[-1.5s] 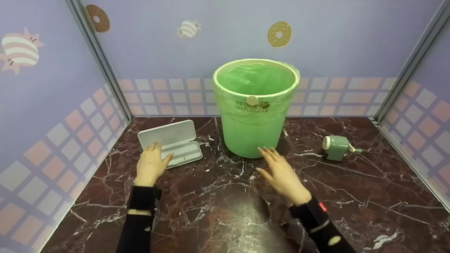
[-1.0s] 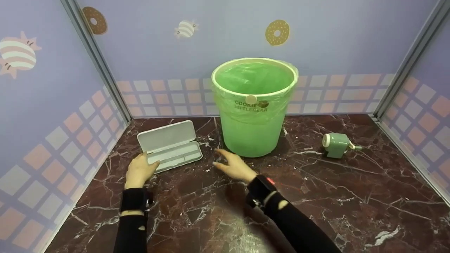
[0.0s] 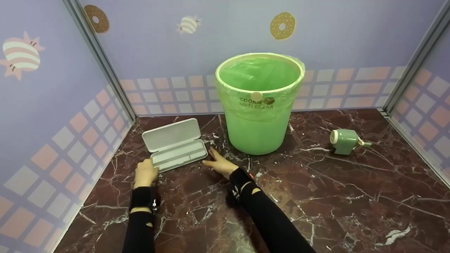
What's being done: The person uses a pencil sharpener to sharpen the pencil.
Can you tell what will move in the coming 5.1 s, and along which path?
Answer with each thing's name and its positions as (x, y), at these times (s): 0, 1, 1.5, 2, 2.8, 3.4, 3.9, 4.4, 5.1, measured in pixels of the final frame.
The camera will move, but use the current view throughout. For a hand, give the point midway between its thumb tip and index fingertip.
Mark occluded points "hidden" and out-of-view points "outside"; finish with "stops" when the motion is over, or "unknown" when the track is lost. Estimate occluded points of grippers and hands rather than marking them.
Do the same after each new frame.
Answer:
white hinged pencil case: (175, 144) (182, 158) (189, 162) (203, 166) (223, 173) stops
left hand: (153, 162) (152, 173) (158, 176) (170, 178) (190, 182) (192, 180) (218, 182) stops
right hand: (205, 151) (211, 162) (221, 166) (234, 174) (255, 183) stops

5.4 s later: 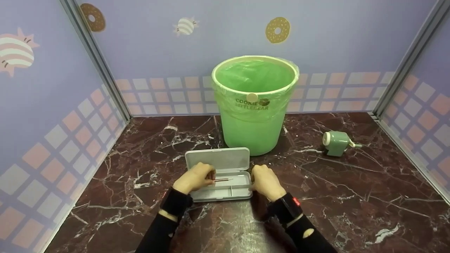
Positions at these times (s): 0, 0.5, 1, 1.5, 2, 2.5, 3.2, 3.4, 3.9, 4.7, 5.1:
thin red pencil: (217, 181) (219, 180) (218, 180) (218, 180) (217, 179) (217, 179) (219, 178) (221, 177) (227, 176) (241, 178) (247, 179)
green hand-crank pencil sharpener: (337, 143) (337, 143) (337, 143) (333, 142) (333, 142) (325, 150) (300, 167) (293, 172) (280, 178) (271, 182) (272, 182)
left hand: (211, 178) (213, 178) (212, 178) (211, 178) (212, 177) (211, 177) (214, 176) (217, 175) (222, 175) (235, 176) (241, 177)
right hand: (249, 182) (277, 153) (315, 131) (328, 135) (331, 138) (322, 146) (298, 162) (290, 167) (278, 173) (269, 176) (269, 177)

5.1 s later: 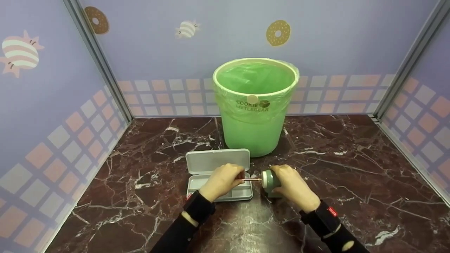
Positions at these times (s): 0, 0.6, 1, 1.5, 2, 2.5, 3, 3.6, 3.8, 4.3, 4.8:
thin red pencil: (247, 180) (253, 180) (255, 180) (257, 180) (260, 179) (260, 179) (254, 179) (246, 179) stops
left hand: (241, 178) (248, 178) (249, 177) (252, 177) (254, 175) (256, 176) (262, 173) (276, 174) (279, 174) stops
right hand: (269, 178) (270, 179) (271, 180) (272, 180) (271, 179) (272, 178) (270, 178) (283, 165) (285, 167) (287, 180) (286, 181)

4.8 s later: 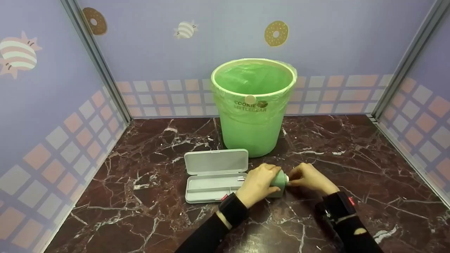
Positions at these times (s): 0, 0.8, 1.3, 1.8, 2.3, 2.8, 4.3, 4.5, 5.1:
right hand: (284, 181) (287, 187) (289, 189) (289, 191) (292, 193) (292, 190) (287, 167) stops

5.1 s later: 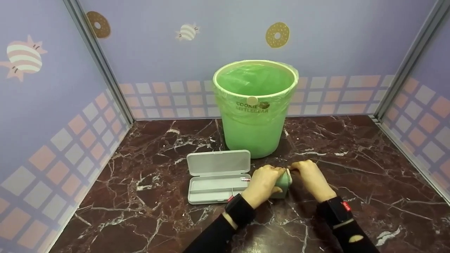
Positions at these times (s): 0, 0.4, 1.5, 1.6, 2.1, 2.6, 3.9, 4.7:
right hand: (286, 168) (286, 172) (290, 182) (290, 184) (293, 189) (294, 192) (294, 175) (289, 167)

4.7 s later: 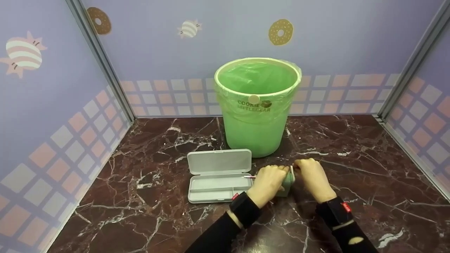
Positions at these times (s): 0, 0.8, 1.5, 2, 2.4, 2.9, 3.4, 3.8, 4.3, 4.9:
right hand: (291, 167) (293, 173) (296, 188) (296, 191) (299, 189) (297, 185) (295, 177) (294, 169) (292, 166) (289, 171)

